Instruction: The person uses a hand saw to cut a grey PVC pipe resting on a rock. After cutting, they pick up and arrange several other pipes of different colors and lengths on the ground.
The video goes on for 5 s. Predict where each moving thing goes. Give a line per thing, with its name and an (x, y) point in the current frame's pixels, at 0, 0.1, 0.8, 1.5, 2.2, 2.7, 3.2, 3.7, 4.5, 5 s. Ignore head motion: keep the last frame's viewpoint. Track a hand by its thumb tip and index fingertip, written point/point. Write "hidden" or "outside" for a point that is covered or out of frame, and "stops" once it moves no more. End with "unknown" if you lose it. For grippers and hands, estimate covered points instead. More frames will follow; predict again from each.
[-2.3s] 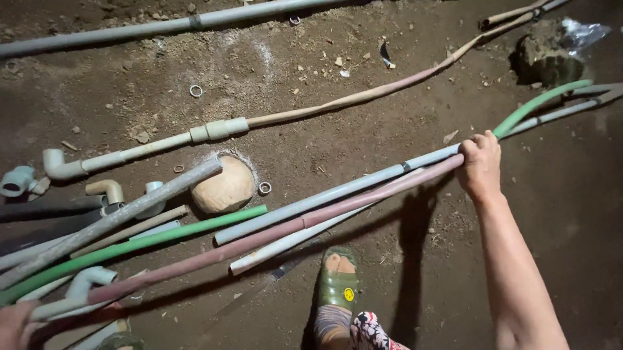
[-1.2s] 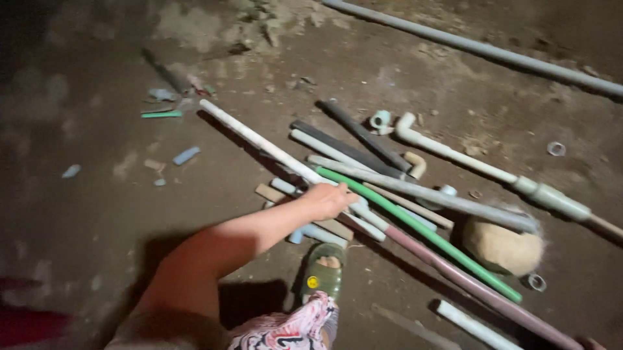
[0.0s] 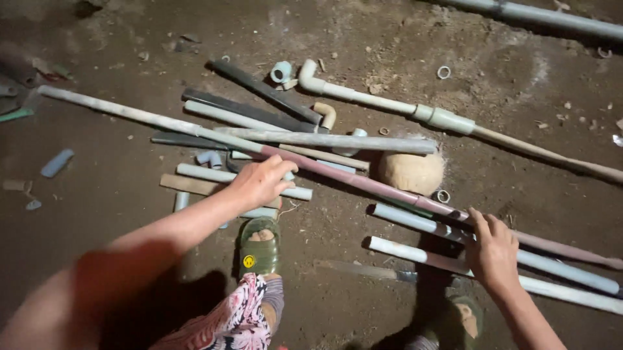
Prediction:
maroon and grey joined pipe: (243, 145) (243, 145) (244, 145) (228, 141) (233, 144) (198, 134) (212, 131) (211, 129) (193, 127) (213, 146)
faded pink and green joined pipe: (574, 253) (586, 258) outside (580, 267) (606, 277) (613, 287) (593, 271) stops
black rubber strip: hidden hidden hidden hidden hidden hidden (458, 237) (396, 233) (340, 282) (346, 282)
left hand: (291, 185)/(294, 167) (288, 189)/(296, 171) (313, 191)/(325, 173) (282, 179)/(287, 164) (260, 168)/(262, 155) (256, 169)/(263, 163) (319, 174)/(319, 161) (373, 211)/(389, 196) (338, 192)/(333, 173) (351, 218)/(358, 201)
right hand: (468, 242)/(470, 211) (482, 240)/(477, 212) (462, 249)/(464, 235) (551, 262)/(568, 244) (609, 280)/(603, 273) outside (501, 240)/(496, 218) (399, 237)/(373, 234) outside (435, 255)/(432, 237)

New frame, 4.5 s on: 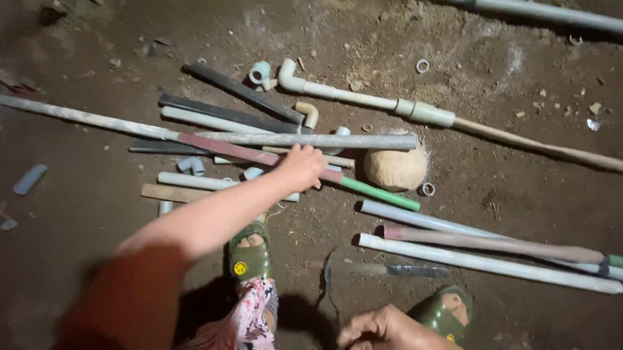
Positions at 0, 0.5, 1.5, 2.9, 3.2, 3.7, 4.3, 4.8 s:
maroon and grey joined pipe: (165, 134) (187, 154) (198, 159) (201, 166) (203, 168) (199, 164) (217, 160) (209, 152)
faded pink and green joined pipe: (560, 252) (569, 253) (579, 257) (584, 265) (580, 262) (568, 259) (584, 255) (543, 240)
left hand: (321, 190)/(316, 172) (334, 217)/(341, 199) (356, 225)/(361, 204) (363, 228)/(372, 217) (365, 234)/(369, 212) (329, 223)/(330, 204) (332, 214)/(339, 192) (312, 198)/(319, 178)
right hand: outside (421, 246)/(416, 228) (407, 238)/(405, 218) (404, 245)/(403, 229) (405, 242)/(398, 225) (404, 237)/(400, 221) (399, 225)/(400, 208) (500, 233)/(502, 220)

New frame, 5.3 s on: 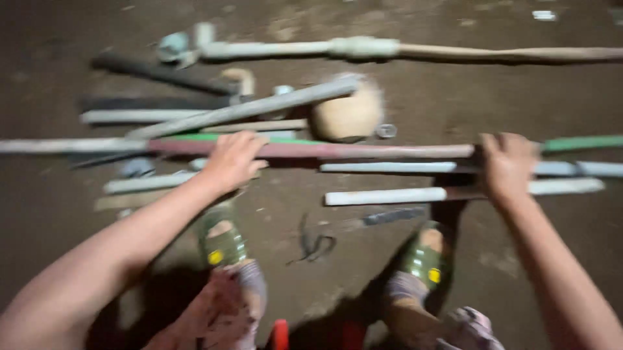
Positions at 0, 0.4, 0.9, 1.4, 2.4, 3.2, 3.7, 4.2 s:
maroon and grey joined pipe: (141, 146) (140, 145) (135, 143) (135, 143) (140, 142) (111, 165) (120, 159) (135, 154)
faded pink and green joined pipe: (506, 150) (500, 151) (500, 151) (500, 151) (506, 149) (508, 196) (515, 187) (508, 173)
black rubber strip: (313, 245) (313, 245) (322, 214) (326, 204) (298, 199) (307, 204) (309, 203) (316, 184)
left hand: (264, 166)/(266, 141) (269, 172)/(271, 150) (284, 199)/(291, 191) (318, 191)/(324, 189) (295, 181)/(298, 179) (309, 189)/(309, 185) (319, 202)/(319, 209) (315, 196)/(317, 213)
right hand: (486, 144)/(486, 142) (355, 225)/(361, 225) (336, 226)/(334, 224) (326, 219)/(316, 216) (352, 166)/(345, 142) (327, 200)/(316, 162) (338, 190)/(320, 167) (337, 178)/(322, 160)

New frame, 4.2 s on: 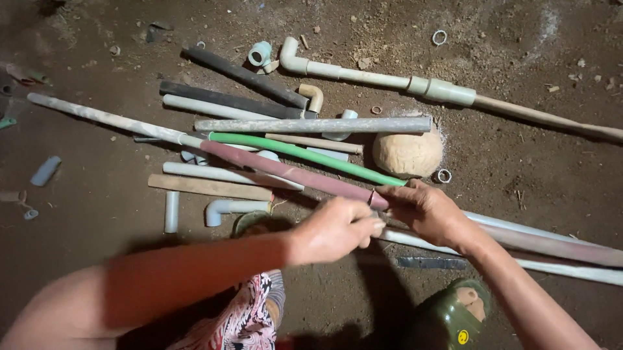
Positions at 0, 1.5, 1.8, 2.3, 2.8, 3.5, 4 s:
maroon and grey joined pipe: (200, 144) (187, 159) (193, 155) (190, 150) (200, 147) (201, 144) (205, 146)
faded pink and green joined pipe: (579, 252) (582, 279) (583, 270) (578, 268) (579, 262) (575, 258) (576, 257)
black rubber strip: (376, 216) (358, 211) (367, 206) (372, 213) (367, 213) (368, 217) (378, 205)
left hand: (375, 227)/(371, 244) (361, 148)/(360, 129) (355, 251)/(346, 235) (361, 227)/(355, 238) (355, 241)/(344, 211) (356, 253)/(353, 245) (381, 217)/(365, 236)
right hand: (387, 212)/(375, 190) (372, 244)/(360, 215) (386, 236)/(371, 209) (390, 230)/(379, 205) (393, 219)/(384, 197) (395, 216)/(387, 194) (389, 221)/(383, 199)

